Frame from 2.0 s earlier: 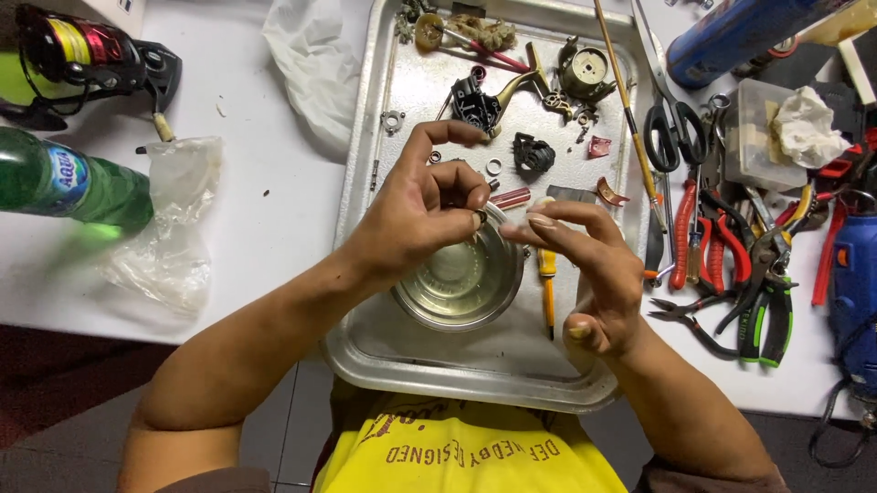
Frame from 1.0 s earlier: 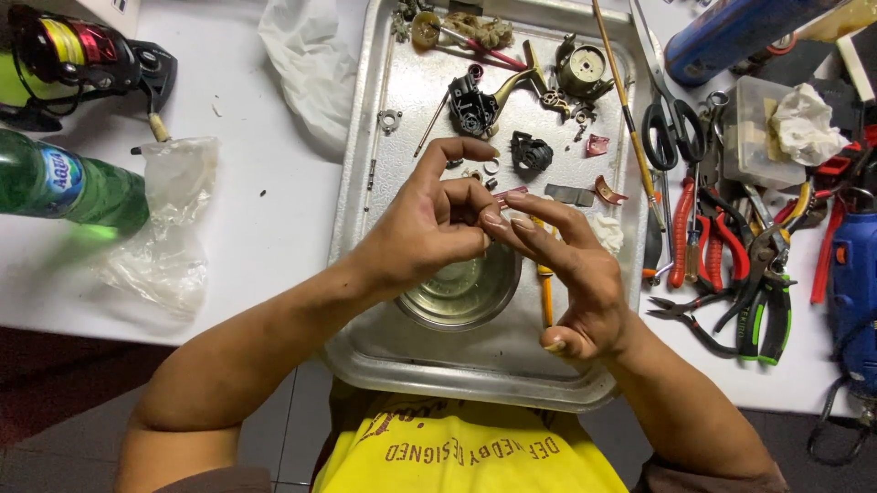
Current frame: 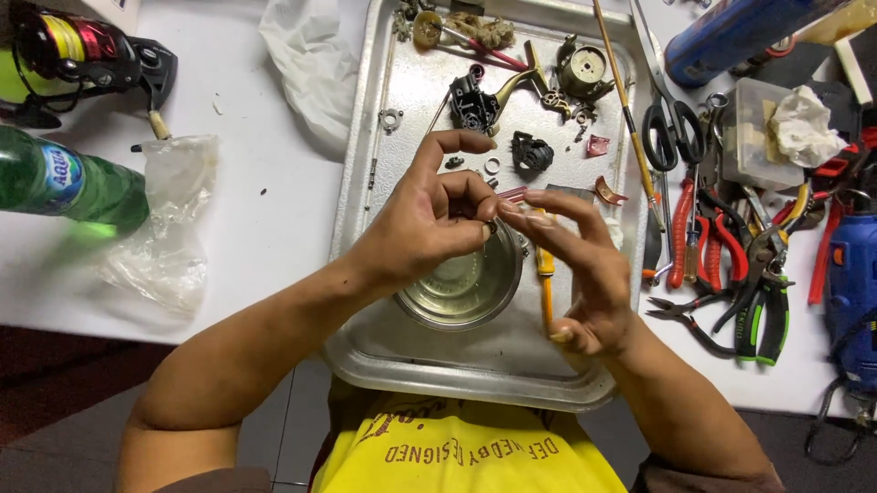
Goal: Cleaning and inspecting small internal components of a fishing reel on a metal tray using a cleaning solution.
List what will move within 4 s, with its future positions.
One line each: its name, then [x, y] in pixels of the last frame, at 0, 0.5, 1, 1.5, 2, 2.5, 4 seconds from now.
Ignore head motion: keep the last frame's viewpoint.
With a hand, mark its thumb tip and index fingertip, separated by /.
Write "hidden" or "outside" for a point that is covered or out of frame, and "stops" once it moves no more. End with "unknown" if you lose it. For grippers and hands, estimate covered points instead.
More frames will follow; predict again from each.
right hand: [558, 328]/[535, 221] [587, 318]/[551, 216] [599, 317]/[550, 219] [599, 317]/[541, 224] [550, 328]/[503, 218] [550, 331]/[520, 221] [554, 330]/[523, 217]

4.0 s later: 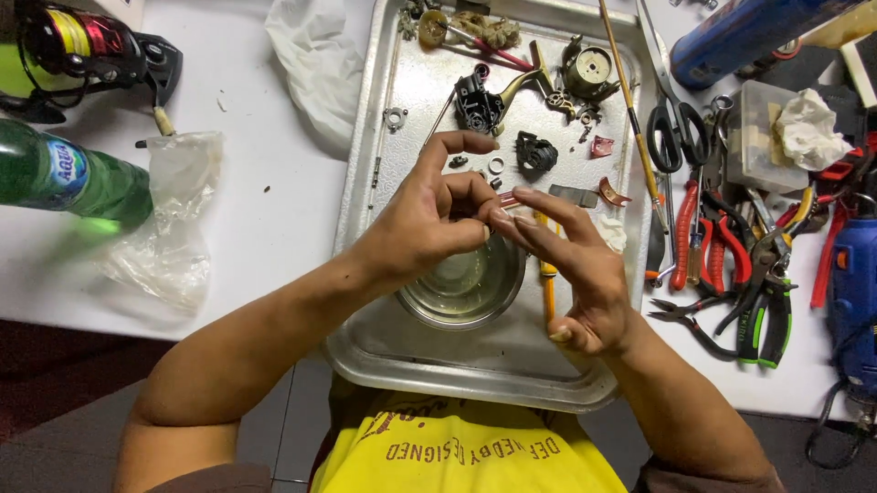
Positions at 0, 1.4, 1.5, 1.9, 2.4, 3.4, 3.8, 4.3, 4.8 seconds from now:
left hand: [483, 231]/[494, 152] [486, 243]/[502, 160] [486, 243]/[499, 158] [479, 233]/[492, 148] [482, 231]/[492, 146] [487, 246]/[507, 164] [478, 219]/[484, 136] [477, 224]/[484, 143] [479, 231]/[489, 149]
right hand: [556, 331]/[525, 217] [547, 346]/[528, 220] [574, 340]/[539, 215] [581, 331]/[550, 218] [584, 325]/[546, 216] [554, 335]/[526, 221] [562, 340]/[536, 209] [587, 326]/[553, 218] [588, 322]/[548, 224]

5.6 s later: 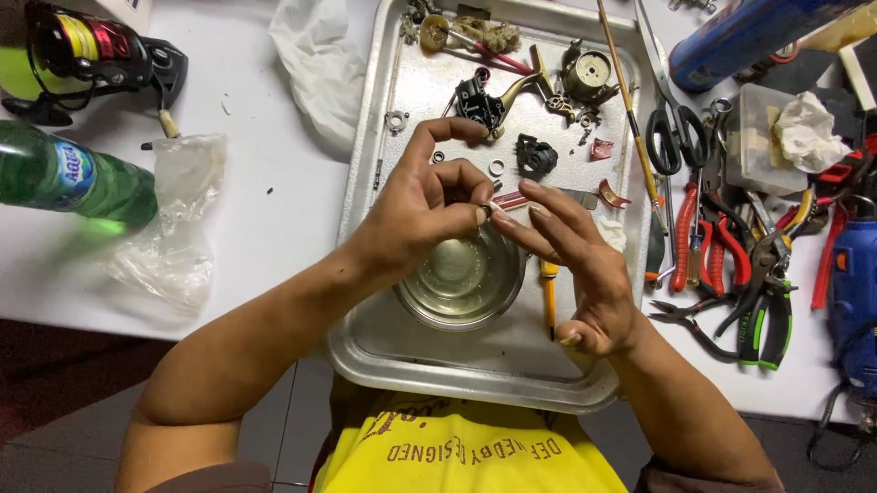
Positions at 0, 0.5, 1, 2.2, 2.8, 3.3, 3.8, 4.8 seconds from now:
right hand: [564, 336]/[537, 208] [583, 337]/[547, 210] [575, 320]/[537, 210] [629, 300]/[567, 219] [579, 320]/[544, 211] [601, 317]/[547, 223] [580, 324]/[553, 207] [594, 317]/[544, 227]

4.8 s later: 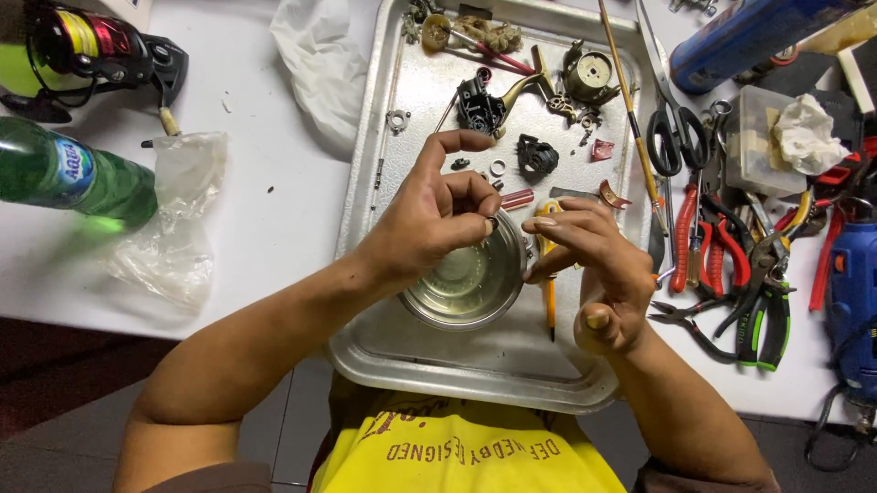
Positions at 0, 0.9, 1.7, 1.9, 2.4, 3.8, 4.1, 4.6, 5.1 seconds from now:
right hand: [595, 318]/[545, 229] [553, 340]/[528, 215] [555, 344]/[536, 212] [543, 344]/[527, 221] [532, 347]/[530, 223] [614, 310]/[581, 205] [604, 324]/[555, 220] [578, 330]/[534, 221] [596, 314]/[549, 214]

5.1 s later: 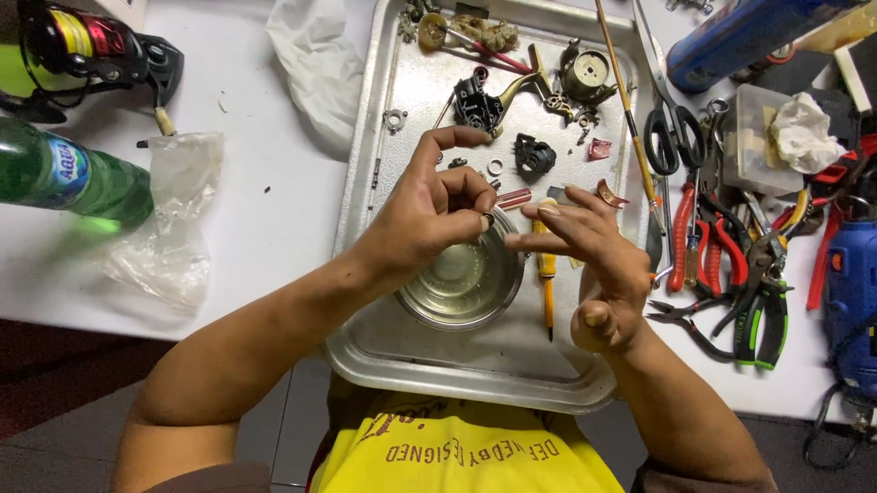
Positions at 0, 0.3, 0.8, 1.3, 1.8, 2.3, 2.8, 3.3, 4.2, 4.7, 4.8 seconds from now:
small metal ball bearing: [489, 220] [493, 237] [498, 227] [495, 233] [483, 207] [490, 221] [490, 222] [487, 213] [498, 238] [485, 216] [491, 222]
left hand: [480, 226]/[486, 144] [488, 241]/[498, 160] [492, 231]/[496, 146] [489, 235]/[498, 147] [475, 212]/[476, 131] [482, 226]/[488, 145] [483, 228]/[489, 147] [483, 216]/[484, 135] [494, 239]/[502, 155] [477, 221]/[482, 140] [479, 223]/[489, 144]
right hand: [593, 313]/[546, 213] [560, 334]/[527, 219] [548, 353]/[515, 229] [557, 344]/[538, 215] [588, 333]/[548, 226] [590, 328]/[536, 224] [584, 324]/[533, 225] [560, 334]/[537, 213] [544, 342]/[527, 219] [570, 329]/[537, 232] [545, 331]/[517, 218]

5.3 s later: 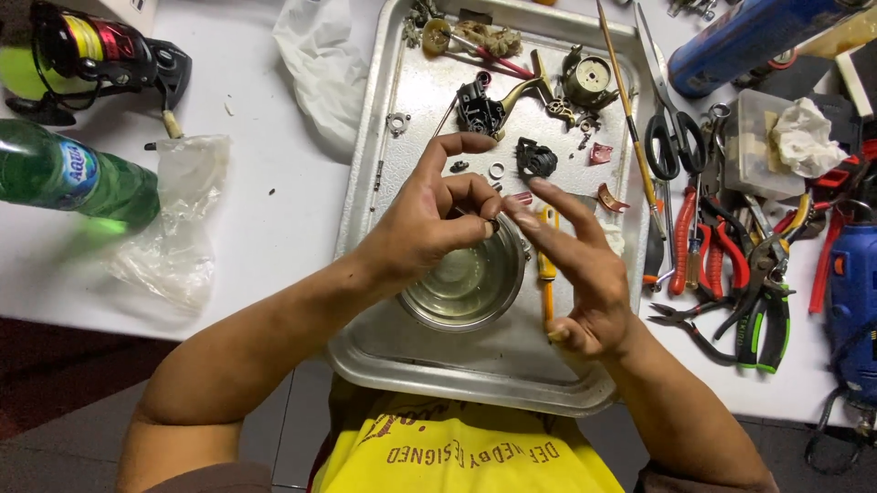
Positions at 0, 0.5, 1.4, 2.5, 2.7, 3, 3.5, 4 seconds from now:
right hand: [554, 328]/[521, 219] [563, 325]/[530, 220] [596, 309]/[541, 233] [586, 320]/[545, 227] [568, 321]/[532, 218] [554, 333]/[531, 220] [546, 287]/[540, 213] [576, 325]/[537, 238]

